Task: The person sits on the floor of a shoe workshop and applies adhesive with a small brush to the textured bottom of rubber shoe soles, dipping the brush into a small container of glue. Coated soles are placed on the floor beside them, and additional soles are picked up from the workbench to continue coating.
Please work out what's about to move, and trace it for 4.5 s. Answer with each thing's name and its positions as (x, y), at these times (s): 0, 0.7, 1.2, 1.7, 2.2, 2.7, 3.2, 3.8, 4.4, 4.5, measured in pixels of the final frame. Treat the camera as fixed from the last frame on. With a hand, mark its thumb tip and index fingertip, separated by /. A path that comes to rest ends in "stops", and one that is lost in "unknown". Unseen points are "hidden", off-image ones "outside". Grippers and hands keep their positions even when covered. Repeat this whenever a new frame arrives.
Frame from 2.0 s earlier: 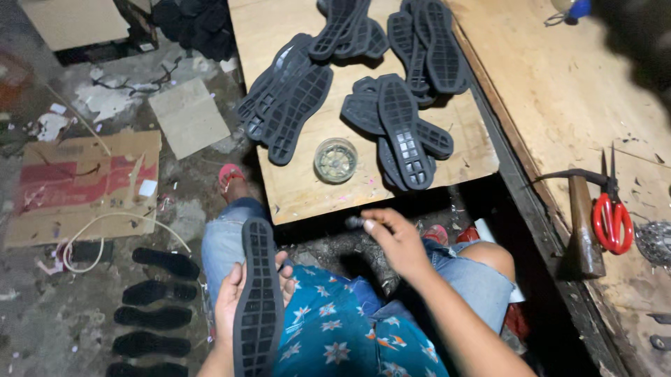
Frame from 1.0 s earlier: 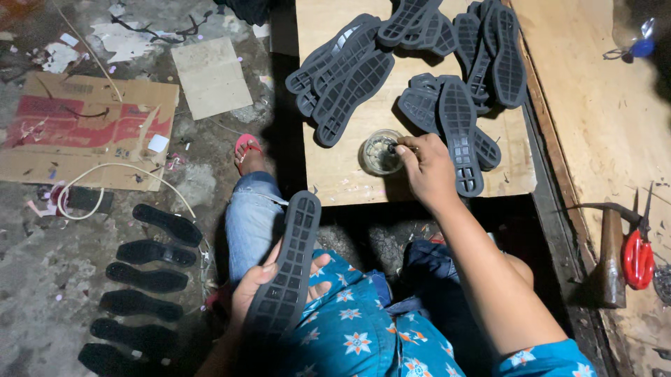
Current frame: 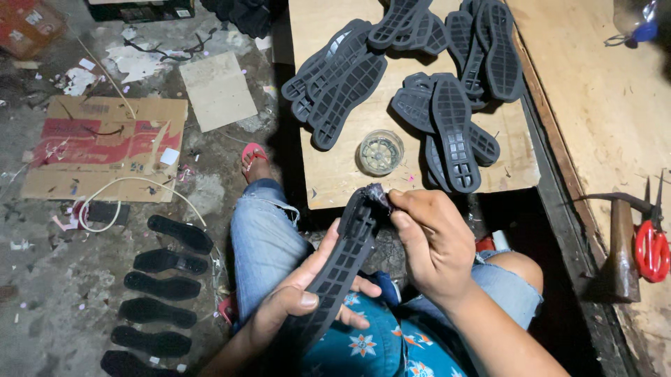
black rubber shoe sole: (330, 272) (319, 264) (304, 281) (286, 262) (291, 240) (282, 247) (304, 258) (326, 212) (342, 196) (342, 198)
small glue brush: (390, 206) (381, 220) (391, 209) (399, 157) (385, 148) (388, 154) (384, 197) (351, 259) (354, 270) (338, 286)
left hand: (312, 297)/(343, 224) (292, 287)/(326, 219) (274, 284)/(329, 226) (264, 250)/(308, 220) (240, 255)/(300, 217) (238, 253)/(306, 198) (266, 279)/(331, 206) (291, 209)/(339, 156) (322, 183)/(350, 138) (324, 181)/(353, 139)
right hand: (397, 223)/(393, 205) (392, 234)/(386, 218) (400, 223)/(396, 209) (404, 166)/(402, 158) (376, 150)/(379, 143) (403, 156)/(398, 152) (396, 204)/(388, 193) (368, 276)/(361, 260) (362, 285)/(356, 269) (350, 304)/(346, 283)

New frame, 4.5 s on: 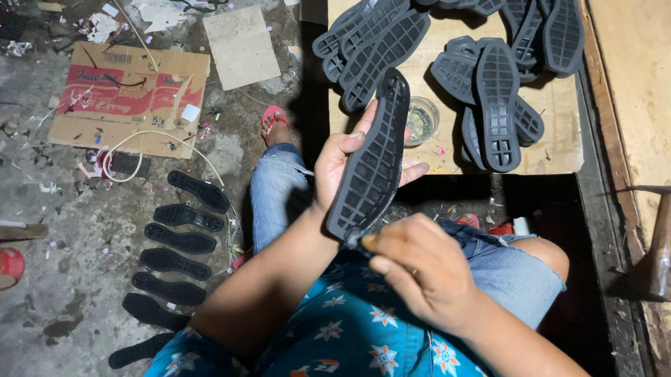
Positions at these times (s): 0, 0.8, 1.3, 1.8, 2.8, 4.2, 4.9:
black rubber shoe sole: (372, 157) (380, 176) (381, 189) (370, 191) (356, 216) (360, 170) (343, 209)
small glue brush: (364, 243) (352, 240) (391, 180) (376, 204) (421, 161) (342, 239) (397, 188)
left hand: (356, 136)/(389, 94) (370, 157)/(397, 121) (337, 149)/(403, 131) (309, 158)/(403, 141) (297, 183)/(386, 169) (306, 135)/(374, 113) (293, 208)/(371, 170)
right hand: (374, 262)/(372, 241) (362, 260)/(360, 237) (392, 202)/(393, 183) (387, 227)/(386, 208) (423, 178)/(424, 158) (361, 254)/(355, 246) (410, 205)/(406, 192)

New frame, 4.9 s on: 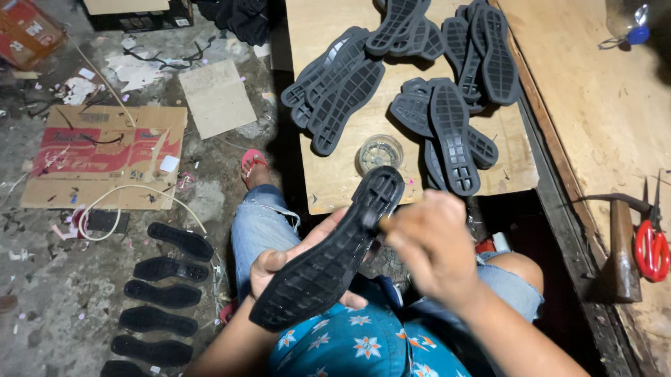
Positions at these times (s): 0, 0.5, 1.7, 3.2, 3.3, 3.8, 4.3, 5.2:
black rubber shoe sole: (330, 251) (325, 251) (264, 275) outside outside outside outside hidden
small glue brush: (382, 224) (351, 254) (437, 250) (386, 222) (382, 225) (353, 241) (315, 263) (376, 253)
left hand: (280, 256)/(355, 208) (269, 252)/(348, 210) (232, 313)/(260, 288) outside outside outside outside (150, 284)/(127, 267)
right hand: (397, 240)/(391, 227) (368, 268)/(363, 253) (434, 242)/(433, 239) (359, 226)/(364, 226) (357, 228)/(362, 230) (333, 241)/(342, 247) (297, 260)/(310, 258) (402, 254)/(396, 257)

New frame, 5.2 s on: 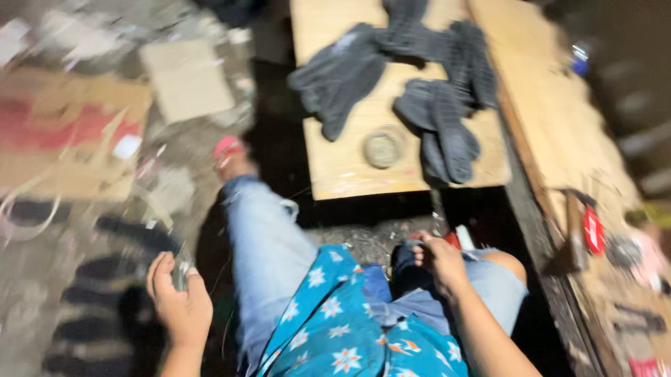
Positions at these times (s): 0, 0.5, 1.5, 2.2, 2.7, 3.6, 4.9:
black rubber shoe sole: (478, 63) (478, 63) (478, 63) (494, 65) (490, 103) (357, 233) (335, 242)
small glue brush: (404, 229) (429, 225) (438, 220) (444, 213) (440, 220) (426, 236) (419, 146)
left hand: (192, 252)/(166, 232) (452, 215)/(468, 191) (489, 176)/(491, 157) (533, 93)/(516, 68) (523, 86)/(537, 79) (397, 177)/(393, 151) (363, 253)/(368, 239)
right hand: (424, 231)/(416, 235) (429, 207)/(422, 214) (437, 203)/(429, 211) (441, 195)/(432, 200) (438, 201)/(430, 207) (422, 224)/(415, 222) (417, 144)/(415, 138)

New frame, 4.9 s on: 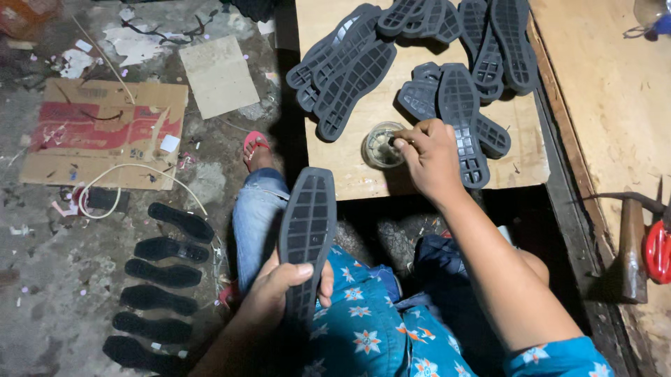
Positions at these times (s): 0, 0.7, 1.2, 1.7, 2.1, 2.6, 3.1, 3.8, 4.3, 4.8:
black rubber shoe sole: (306, 246) (348, 253) (336, 251) (331, 256) (338, 252) (315, 277) (293, 250) (337, 214) (355, 199) (373, 198)
small glue brush: (399, 141) (382, 206) (395, 206) (392, 227) (397, 228) (413, 156) (396, 144) (365, 247) (373, 264) (376, 288)
left hand: (302, 268)/(322, 250) (348, 295)/(339, 208) (330, 290)/(327, 203) (314, 278)/(352, 231) (315, 270)/(357, 245) (288, 278)/(336, 256) (262, 275)/(307, 223) (312, 244)/(345, 196) (333, 207)/(359, 153) (357, 199)/(381, 150)
right hand: (396, 140)/(395, 132) (400, 219)/(393, 201) (411, 212)/(401, 202) (409, 230)/(401, 217) (405, 243)/(400, 231) (415, 154)/(415, 150) (389, 147)/(393, 143) (382, 245)/(377, 236) (387, 283)/(383, 270) (393, 307)/(388, 288)

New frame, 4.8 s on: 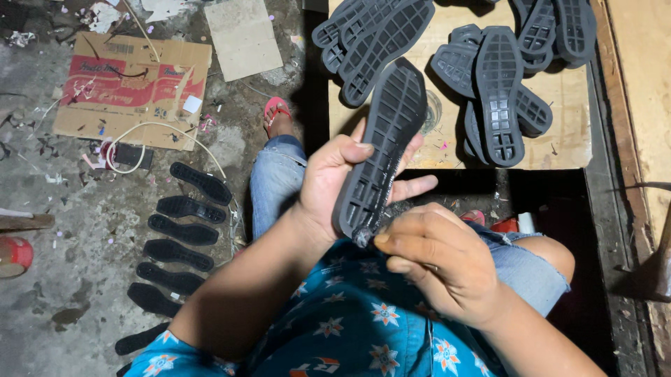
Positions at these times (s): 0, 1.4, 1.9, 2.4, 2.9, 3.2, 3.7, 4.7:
black rubber shoe sole: (382, 150) (374, 203) (373, 208) (362, 214) (357, 211) (356, 214) (353, 218) (281, 170)
small glue brush: (375, 241) (388, 180) (371, 212) (418, 146) (407, 168) (420, 163) (401, 169) (386, 198)
left hand: (366, 151)/(396, 102) (308, 132)/(404, 124) (314, 139)/(406, 140) (314, 148)/(396, 142) (307, 151)/(384, 140) (308, 150)/(383, 140) (311, 180)/(380, 194) (246, 157)/(284, 137)
right hand: (392, 262)/(388, 242) (397, 216)/(392, 193) (387, 224)/(383, 204) (421, 168)/(425, 157) (415, 188)/(413, 179) (418, 188)/(413, 179) (411, 184)/(404, 174) (403, 207)/(395, 194)

